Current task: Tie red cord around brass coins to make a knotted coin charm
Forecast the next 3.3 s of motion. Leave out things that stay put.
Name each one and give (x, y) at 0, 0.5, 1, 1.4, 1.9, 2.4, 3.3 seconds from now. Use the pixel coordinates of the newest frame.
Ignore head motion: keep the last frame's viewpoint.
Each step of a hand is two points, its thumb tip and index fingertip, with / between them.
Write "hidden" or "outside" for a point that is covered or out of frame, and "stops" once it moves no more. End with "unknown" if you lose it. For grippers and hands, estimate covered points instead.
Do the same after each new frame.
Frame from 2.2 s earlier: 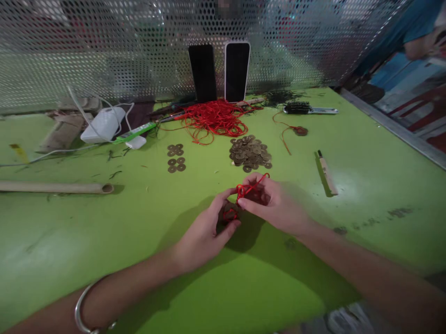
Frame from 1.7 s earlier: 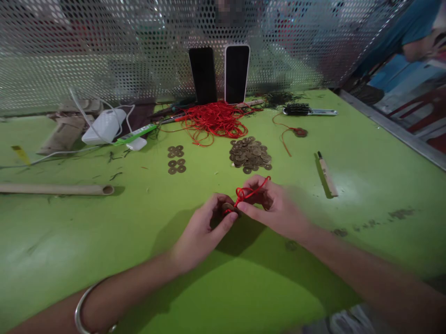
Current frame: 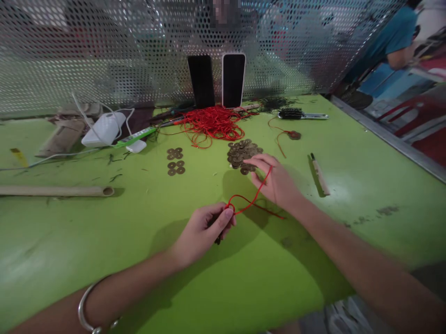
brass coin charm with red cord: (228, 213) (229, 213) (230, 212) (231, 211) (218, 202) (225, 203) (225, 214)
left hand: (234, 211)/(234, 227) (235, 210)/(238, 224) (235, 212)/(240, 215) (235, 212)/(239, 215) (222, 202)/(228, 199) (226, 202)/(228, 201) (230, 213)/(231, 214)
right hand: (254, 174)/(243, 164) (255, 171)/(246, 163) (270, 169)/(252, 166) (275, 172)/(262, 171) (227, 220)/(225, 221) (243, 254)/(233, 270) (271, 231)/(264, 257)

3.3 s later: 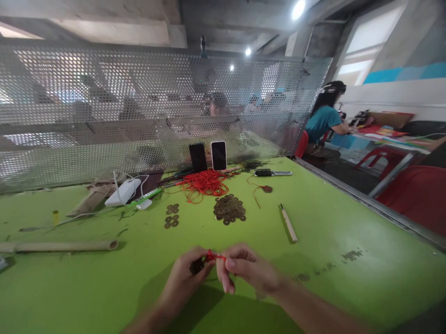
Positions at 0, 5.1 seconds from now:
right hand: (225, 264)/(226, 293) (232, 249)/(221, 261)

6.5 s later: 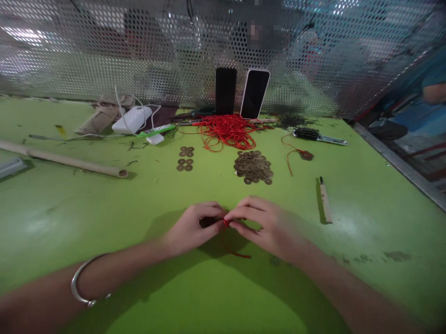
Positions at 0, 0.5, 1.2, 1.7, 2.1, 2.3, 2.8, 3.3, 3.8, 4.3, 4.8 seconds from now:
left hand: (226, 223)/(233, 228) (228, 223)/(231, 232) (229, 218)/(229, 229) (229, 220)/(232, 228) (229, 220)/(229, 230) (229, 222)/(231, 229) (229, 223)/(227, 232) (228, 223)/(228, 234) (228, 223)/(228, 232) (230, 223)/(227, 233) (230, 223)/(223, 237)
right hand: (233, 223)/(226, 220) (236, 221)/(232, 220) (236, 221)/(230, 220) (234, 215)/(232, 219) (235, 221)/(234, 222) (235, 218)/(233, 220) (235, 221)/(233, 221) (236, 220)/(232, 220) (235, 221)/(230, 216) (236, 217)/(230, 211) (244, 210)/(239, 210)

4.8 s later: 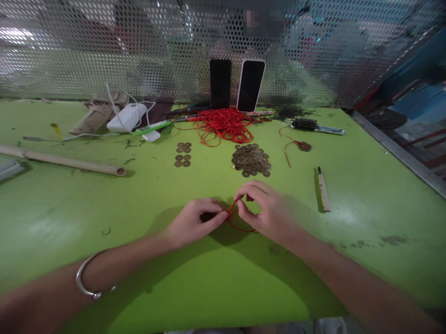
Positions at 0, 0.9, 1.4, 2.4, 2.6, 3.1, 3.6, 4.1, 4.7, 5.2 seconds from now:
brass coin charm with red cord: (227, 215) (228, 217) (224, 210) (215, 195) (214, 194) (215, 195) (224, 210) (219, 205) stops
left hand: (228, 216)/(223, 229) (228, 216)/(229, 226) (227, 215)/(231, 217) (220, 196)/(224, 194) (219, 194)/(222, 192) (219, 197)/(225, 194) (227, 218)/(236, 214) (224, 209)/(229, 209) (224, 210)/(227, 206) (224, 208)/(223, 204)
right hand: (242, 202)/(237, 203) (244, 186)/(243, 188) (250, 179)/(243, 181) (239, 219)/(255, 224) (242, 220)/(257, 224) (240, 218)/(254, 228) (229, 210)/(229, 212) (231, 205)/(232, 208) (233, 203)/(233, 207) (232, 201)/(230, 205)

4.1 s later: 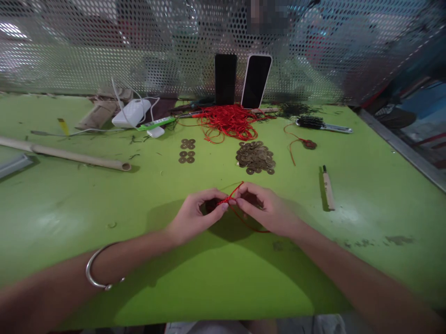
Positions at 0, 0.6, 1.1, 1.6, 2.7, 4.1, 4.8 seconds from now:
brass coin charm with red cord: (224, 201) (225, 201) (225, 200) (226, 203) (226, 205) (230, 209) (228, 213)
left hand: (229, 205)/(234, 205) (228, 206)/(231, 202) (228, 204)/(227, 200) (232, 206)/(231, 204) (231, 211)/(230, 202) (221, 210)/(235, 203) (228, 218)/(231, 212)
right hand: (236, 201)/(237, 204) (238, 200)/(238, 204) (237, 198)/(235, 201) (234, 205)/(237, 206) (233, 203)/(238, 209) (239, 211)/(237, 215) (237, 213)/(236, 217)

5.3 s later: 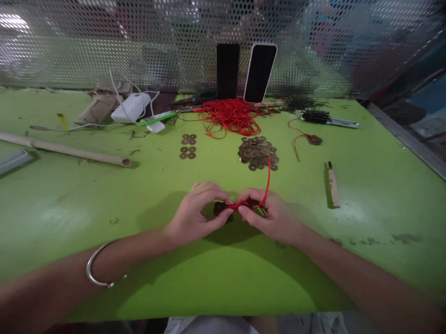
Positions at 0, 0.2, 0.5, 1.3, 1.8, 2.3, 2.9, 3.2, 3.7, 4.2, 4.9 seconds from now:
left hand: (230, 210)/(231, 207) (230, 210)/(232, 209) (228, 208)/(229, 203) (230, 211)/(230, 211) (231, 211)/(232, 210) (230, 211)/(230, 208) (229, 209)/(230, 205) (230, 210)/(231, 207) (234, 213)/(234, 211) (234, 213)/(231, 217) (242, 216)/(235, 227)

